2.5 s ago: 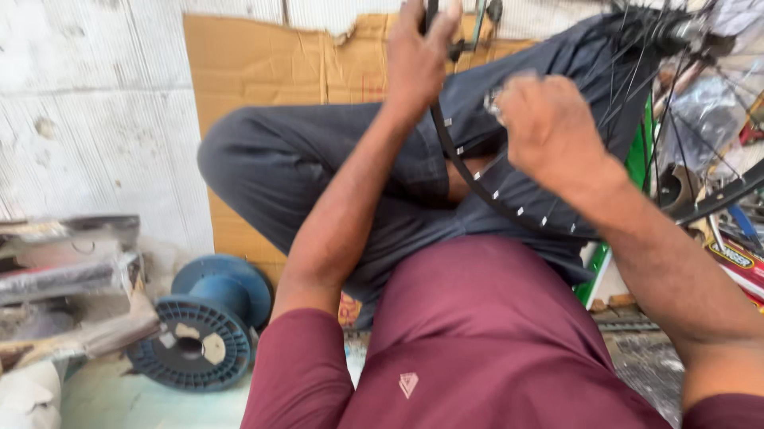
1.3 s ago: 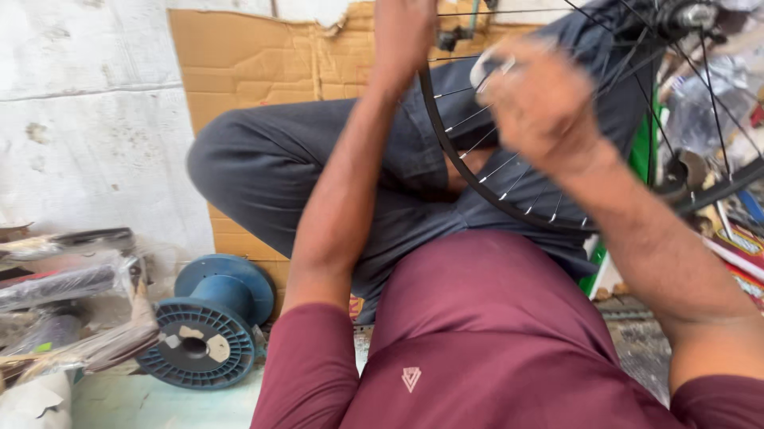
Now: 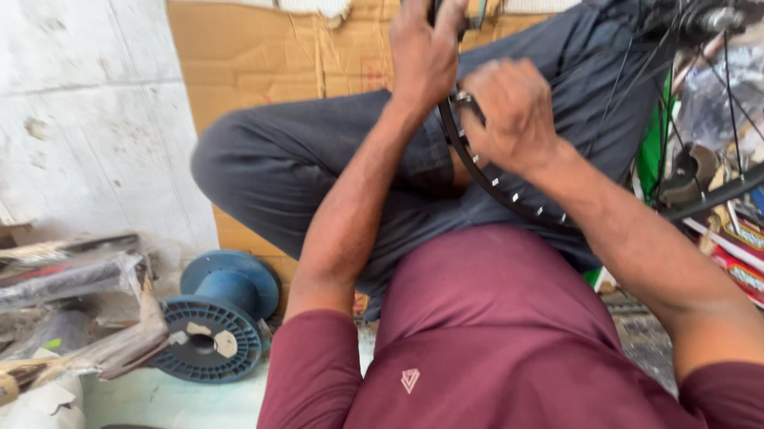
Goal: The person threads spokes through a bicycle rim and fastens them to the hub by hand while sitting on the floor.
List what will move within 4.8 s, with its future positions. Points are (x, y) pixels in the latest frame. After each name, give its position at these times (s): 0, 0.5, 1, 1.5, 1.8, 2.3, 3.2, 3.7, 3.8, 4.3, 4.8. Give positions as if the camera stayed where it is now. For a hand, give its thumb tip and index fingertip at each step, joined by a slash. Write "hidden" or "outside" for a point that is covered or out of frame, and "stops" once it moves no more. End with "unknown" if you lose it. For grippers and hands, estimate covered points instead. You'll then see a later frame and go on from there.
black spoked bicycle wheel: (686, 26) (684, 17) (687, 22) (686, 17) (680, 22) (682, 20) (681, 24) (689, 20) (691, 18) (684, 23) (692, 9)
round metal spoke wrench: (468, 105) (475, 59) (461, 104) (461, 105) (458, 114) (464, 113) (458, 107) (467, 103) (466, 106) (454, 97) (460, 56)
left hand: outside/(445, 7) outside/(444, 21) (450, 17)/(455, 12) outside/(457, 20) outside/(458, 18) outside/(459, 17) (442, 2)/(451, 26) outside/(443, 30) outside/(448, 28) (448, 5)/(448, 28) (448, 2)/(442, 5)
right hand: (469, 101)/(469, 88) (476, 62)/(474, 50) (464, 113)/(465, 100) (461, 103)/(462, 88) (456, 97)/(465, 107) (468, 104)/(467, 97) (458, 124)/(460, 107) (476, 123)/(474, 107) (472, 127)/(471, 113) (455, 93)/(464, 94) (475, 58)/(475, 52)

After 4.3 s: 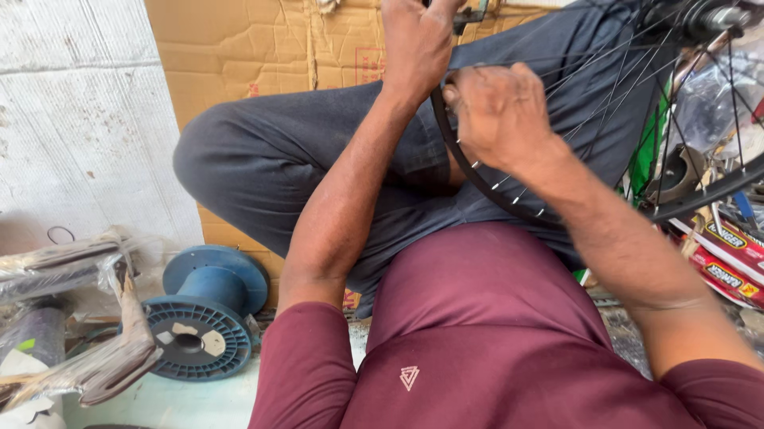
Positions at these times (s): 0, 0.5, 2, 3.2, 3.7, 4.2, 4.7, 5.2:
black spoked bicycle wheel: (686, 24) (694, 10) (692, 14) (651, 76) (662, 44) (676, 0) outside outside
round metal spoke wrench: (451, 91) (459, 48) (468, 89) (467, 104) (460, 111) (470, 95) (451, 90) (472, 74)
left hand: outside/(447, 17) outside outside/(439, 7) (415, 13)/(411, 20) unknown
right hand: (453, 87)/(462, 88) (475, 51)/(475, 45) (476, 93)/(468, 82) (483, 105)/(474, 96) (461, 126)/(457, 107) (478, 96)/(471, 86) (456, 111)/(457, 89) (483, 91)/(474, 75)

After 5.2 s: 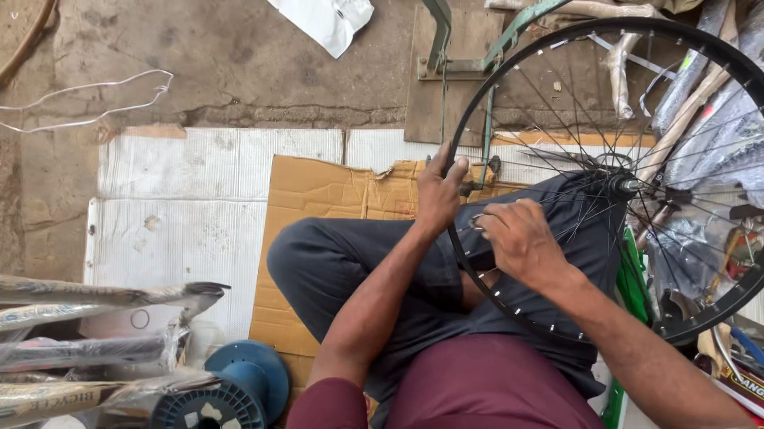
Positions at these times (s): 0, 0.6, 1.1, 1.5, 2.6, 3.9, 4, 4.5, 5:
black spoked bicycle wheel: (615, 185) (614, 188) (617, 194) (617, 193) (619, 197) (621, 192) (620, 193) (623, 197) (628, 198)
round metal spoke wrench: (477, 222) (464, 221) (466, 189) (467, 217) (459, 221) (469, 195) (482, 220) (469, 233) (497, 189)
left hand: (464, 163)/(454, 141) (467, 155)/(459, 136) (468, 146)/(462, 129) (455, 156)/(456, 145) (448, 159)/(452, 168) (457, 162)/(454, 160) (458, 160)/(459, 165) (465, 161)/(461, 169) (454, 168)/(452, 176)
right hand: (486, 234)/(479, 222) (467, 224)/(472, 224) (480, 192)/(473, 186) (480, 222)/(472, 215) (459, 238)/(465, 227) (479, 208)/(481, 203) (489, 221)/(488, 215) (468, 239)/(468, 226) (494, 207)/(495, 203)

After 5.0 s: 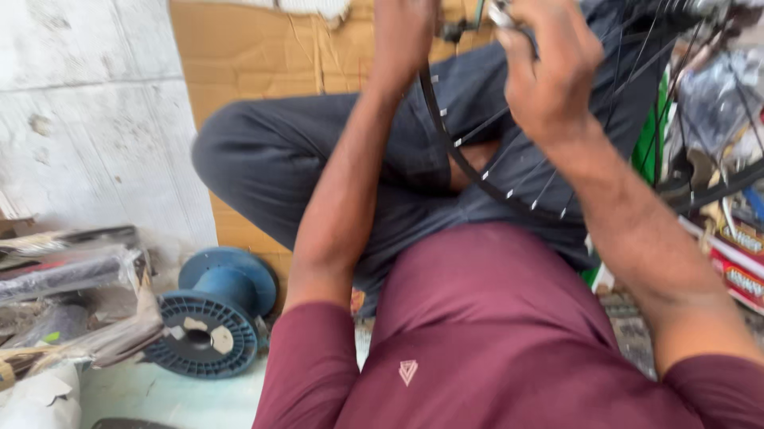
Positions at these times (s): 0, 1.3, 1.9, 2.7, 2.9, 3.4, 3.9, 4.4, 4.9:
black spoked bicycle wheel: (680, 17) (678, 15) (672, 12) (667, 12) (669, 14) (664, 10) (669, 15) stops
round metal spoke wrench: (504, 19) (455, 103) (453, 111) (448, 109) (451, 113) (448, 109) (453, 111) (451, 121) (446, 79)
left hand: outside/(434, 4) outside/(435, 17) outside/(436, 8) outside/(428, 4) outside/(432, 7) outside/(433, 16) outside/(430, 24) outside/(436, 16) outside/(440, 17)
right hand: (496, 50)/(498, 43) (457, 112)/(458, 92) (457, 121)/(455, 99) (455, 132)/(457, 115) (455, 115)/(457, 103) (453, 124)/(447, 89) (455, 131)/(462, 120) (464, 118)/(461, 112) (459, 77)/(450, 67)

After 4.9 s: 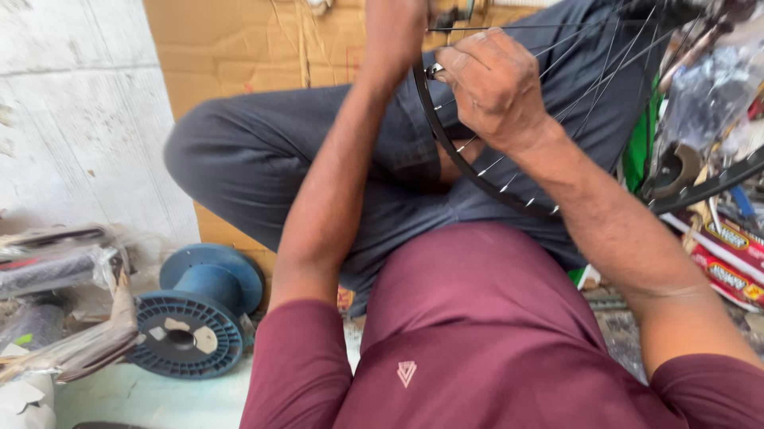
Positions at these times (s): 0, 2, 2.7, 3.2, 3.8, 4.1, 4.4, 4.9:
black spoked bicycle wheel: (668, 12) outside (676, 2) (671, 1) stops
round metal spoke wrench: (437, 72) hidden hidden hidden (439, 67) (465, 59) (468, 79) (454, 92)
left hand: outside/(432, 5) outside (333, 39)/(329, 34) (334, 33)/(329, 11) (426, 65)/(411, 31) outside outside/(431, 10) outside
right hand: (450, 70)/(441, 59) (454, 82)/(458, 73) (455, 86)/(465, 80) (449, 84)/(458, 72) (438, 94)/(449, 68) (454, 86)/(470, 68) (475, 95)/(475, 81) (451, 99)/(444, 83)

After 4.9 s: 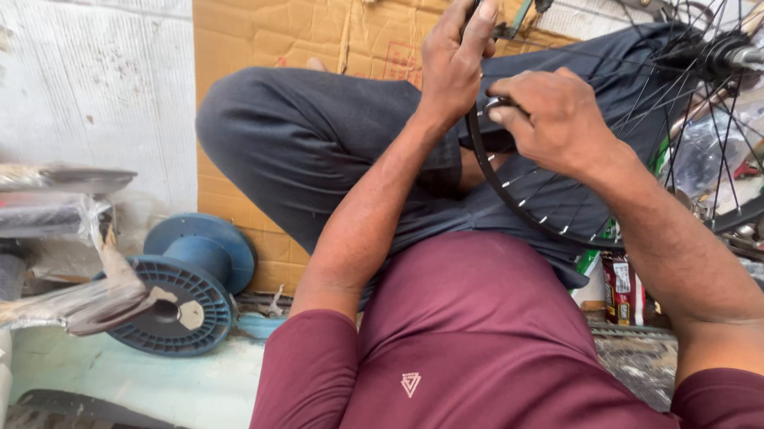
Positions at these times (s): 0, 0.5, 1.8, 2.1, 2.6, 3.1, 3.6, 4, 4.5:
black spoked bicycle wheel: (716, 55) (723, 57) (717, 56) (716, 58) (712, 53) (700, 42) (682, 53) (686, 23) (700, 30)
round metal spoke wrench: (495, 105) (492, 113) (487, 117) (488, 117) (493, 118) (486, 134) (497, 136) (762, 73) (732, 99)
left hand: (490, 9)/(494, 2) (484, 23)/(491, 8) (481, 23)/outside (484, 23)/(483, 29) (490, 29)/(488, 16) (476, 40)/(468, 48) (469, 40)/(460, 51) (471, 46)/(457, 32) (271, 150)/(264, 133)
right hand: (491, 112)/(488, 95) (508, 108)/(510, 108) (482, 129)/(487, 99) (500, 123)/(498, 111) (503, 119)/(497, 108) (498, 137)/(493, 124) (511, 133)/(513, 128) (751, 50)/(754, 68) (726, 87)/(704, 101)

